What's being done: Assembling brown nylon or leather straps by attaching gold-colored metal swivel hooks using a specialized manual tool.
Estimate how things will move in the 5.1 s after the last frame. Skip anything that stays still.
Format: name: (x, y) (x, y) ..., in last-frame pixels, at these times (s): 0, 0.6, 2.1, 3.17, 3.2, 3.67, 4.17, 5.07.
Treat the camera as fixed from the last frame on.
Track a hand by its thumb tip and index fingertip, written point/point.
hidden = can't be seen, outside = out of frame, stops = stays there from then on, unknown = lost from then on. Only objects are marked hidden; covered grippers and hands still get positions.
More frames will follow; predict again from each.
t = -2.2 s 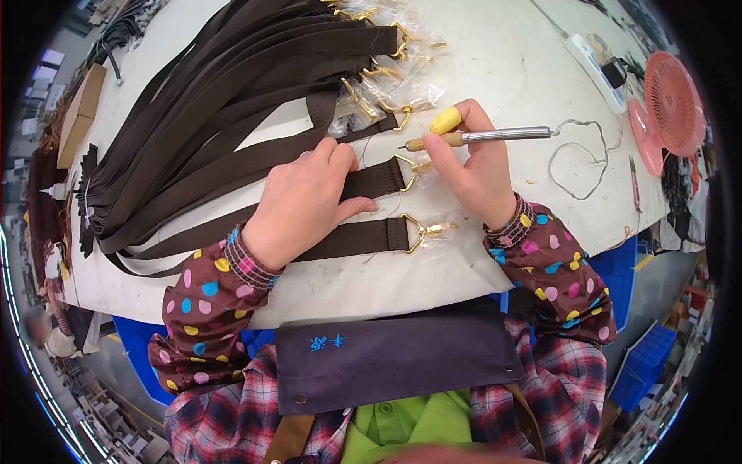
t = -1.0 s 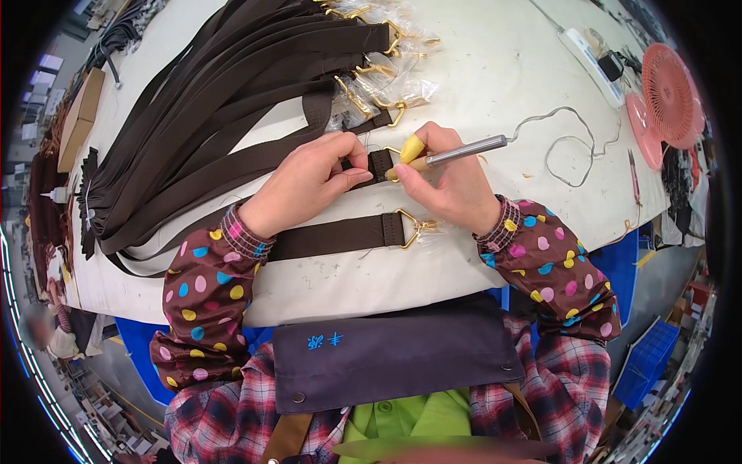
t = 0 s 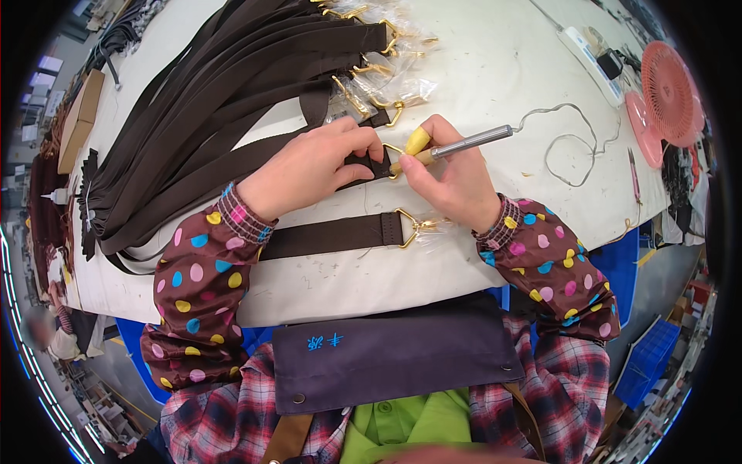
corded metal heat pen with tan grip: (454, 147) (451, 148) (455, 144) (462, 139) (460, 142) (451, 144) (451, 145) (452, 181)
brown strap with gold hook: (350, 167) (352, 177) (355, 192) (356, 189) (356, 189) (355, 190) (355, 190) (363, 198)
left hand: (366, 172)/(369, 156) (374, 165)/(367, 158) (375, 166)/(365, 155) (377, 156)/(369, 153) (376, 156)/(369, 154) (373, 149)/(366, 153) (375, 149)/(367, 153) (353, 199)/(343, 177)
right hand: (401, 162)/(417, 151) (397, 162)/(415, 150) (397, 155)/(413, 144) (410, 148)/(425, 141) (408, 150)/(423, 143) (397, 157)/(414, 146) (397, 159)/(416, 147) (427, 183)/(426, 168)

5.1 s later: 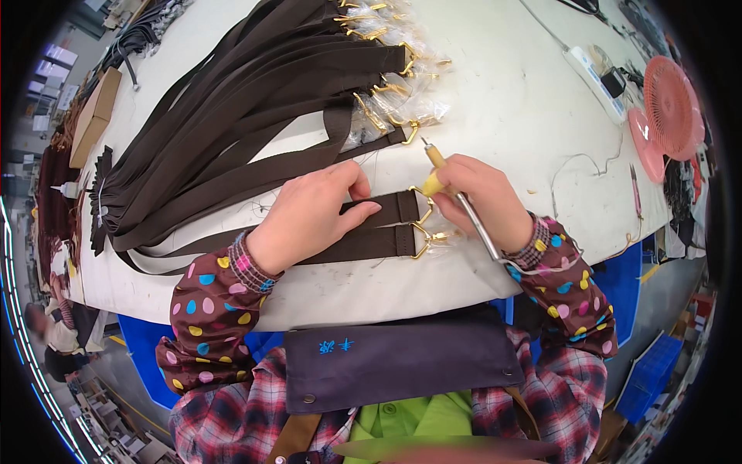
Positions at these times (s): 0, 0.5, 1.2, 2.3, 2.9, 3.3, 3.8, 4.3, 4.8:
corded metal heat pen with tan grip: (461, 198) (488, 148) (464, 126) (500, 135) (504, 120) (565, 143) (488, 164) (464, 164) (467, 180)
brown strap with gold hook: (376, 212) (356, 239) stops
brown strap with gold hook: (359, 150) (359, 150) (334, 162) (340, 157) (329, 153) (352, 169) (357, 199) (384, 177) (368, 199)
brown strap with gold hook: hidden hidden hidden hidden hidden hidden (369, 161) (379, 149) (355, 125)
left hand: (367, 213)/(358, 192) (356, 183)/(364, 146) (314, 173)/(319, 151) (252, 151)/(240, 148) (224, 81)/(208, 82) (290, 134)/(283, 123) (371, 177)/(356, 166) (367, 184)/(377, 156) (357, 133)/(354, 113)
right hand: (438, 200)/(437, 186) (449, 142)/(450, 125) (452, 131)/(445, 118) (473, 134)/(477, 128) (473, 118)/(483, 117) (519, 137)/(536, 129) (452, 166)/(464, 155) (441, 168)/(445, 149) (439, 189)/(445, 168)

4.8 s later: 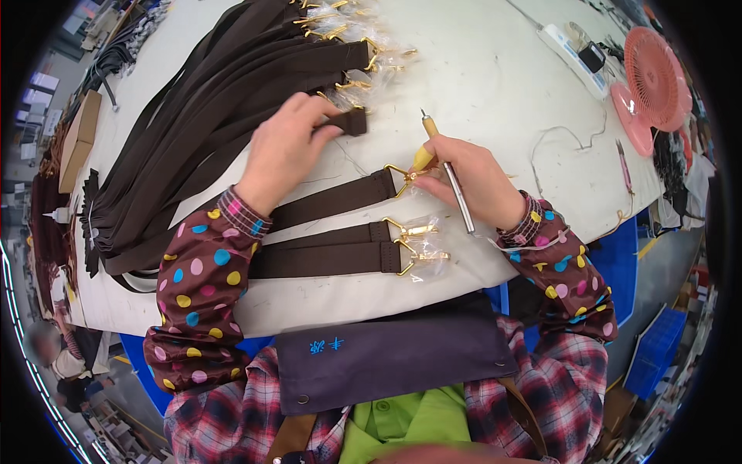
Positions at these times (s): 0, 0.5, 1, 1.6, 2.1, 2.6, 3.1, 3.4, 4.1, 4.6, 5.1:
corded metal heat pen with tan grip: (449, 171) (437, 160) (457, 143) (449, 156) (449, 158) (447, 160) (445, 162) (444, 162) (446, 150) stops
brown strap with gold hook: (342, 198) (366, 186) (352, 184) (351, 184) (351, 184) (352, 185) (351, 183) (351, 183) (356, 194) stops
brown strap with gold hook: (330, 124) (303, 124) stops
left hand: (334, 133)/(329, 112) (375, 205)/(384, 173) (366, 197)/(359, 188) (368, 191)/(361, 183) (370, 190)/(363, 183) (370, 188)/(363, 181) (370, 186)/(362, 180) (370, 186)/(362, 180) (361, 156)/(356, 156) unknown
right hand: (420, 181)/(426, 160) (411, 171)/(410, 150) (399, 166)/(396, 152) (393, 178)/(413, 163) (394, 179)/(414, 167) unknown

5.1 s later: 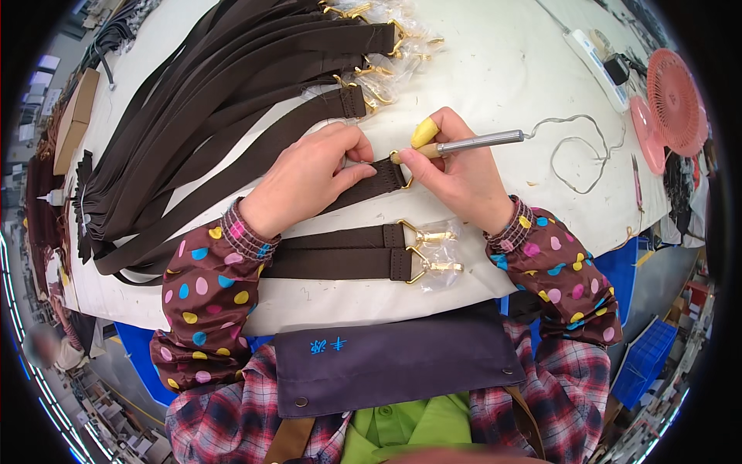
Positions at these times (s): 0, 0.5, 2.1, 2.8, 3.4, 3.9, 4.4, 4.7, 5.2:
brown strap with gold hook: (359, 188) (357, 189) (351, 174) (355, 174) (359, 174) (358, 185) stops
left hand: (365, 166)/(358, 152) (367, 159)/(358, 151) (365, 184)/(362, 169) unknown
right hand: (399, 155)/(422, 144) (397, 159)/(418, 147) (400, 169)/(420, 159) (395, 173)/(417, 161) (410, 161)/(429, 154) (405, 169)/(423, 161) (403, 169)/(423, 160) (405, 166)/(425, 158) (408, 160)/(424, 152)

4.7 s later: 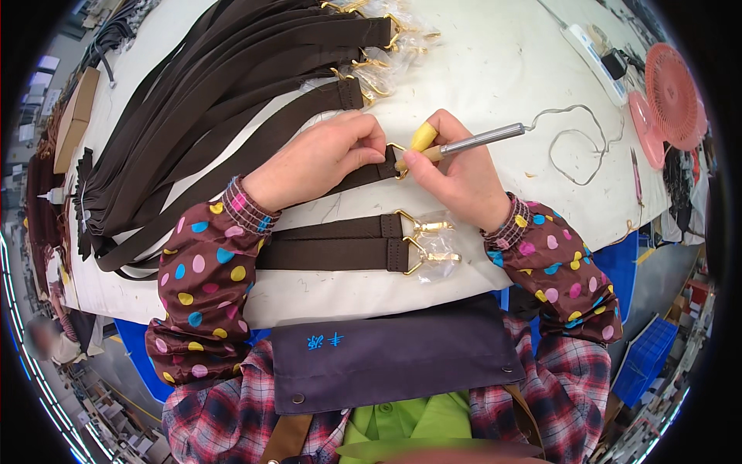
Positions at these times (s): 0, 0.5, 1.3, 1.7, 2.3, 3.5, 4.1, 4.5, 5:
corded metal heat pen with tan grip: (464, 144) (465, 142) (452, 137) (450, 137) (459, 136) (452, 165) (474, 218) (479, 146) (457, 155)
brown strap with gold hook: (355, 177) (354, 176) (358, 178) (358, 178) (358, 178) (364, 165) (336, 236) (350, 226) (350, 226)
brown strap with gold hook: (310, 103) (310, 103) (310, 103) (310, 103) (310, 103) (310, 103) (310, 105) (330, 162) (350, 180)
left hand: (381, 162)/(372, 153) (374, 150)/(367, 147) (368, 143)/(364, 144) unknown
right hand: (401, 159)/(421, 151) (404, 152)/(420, 144) (391, 145)/(412, 136) (389, 145)/(412, 137) (399, 141)/(416, 137) (426, 156)/(419, 139) (433, 214)/(431, 202) (432, 149)/(439, 122) (429, 163)/(428, 138)

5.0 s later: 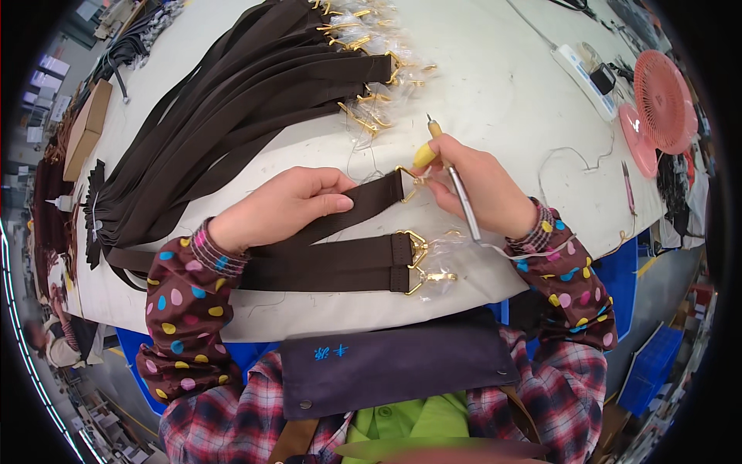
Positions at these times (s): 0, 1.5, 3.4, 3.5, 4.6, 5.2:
corded metal heat pen with tan grip: (457, 180) (462, 166) (451, 165) (452, 164) (454, 166) (454, 173)
brown strap with gold hook: (359, 203) (375, 177) (381, 186) (382, 185) (360, 170) (371, 184)
left hand: (345, 207)/(351, 196) (378, 189)/(399, 161) (388, 193)/(397, 174) (387, 190)/(396, 172) (319, 158)/(318, 166) (377, 204)/(385, 176)
right hand: (431, 188)/(430, 164) (424, 161)/(429, 145) (421, 160)/(428, 147) (421, 158)/(428, 146) (429, 159)/(433, 150) (423, 171)/(428, 157)

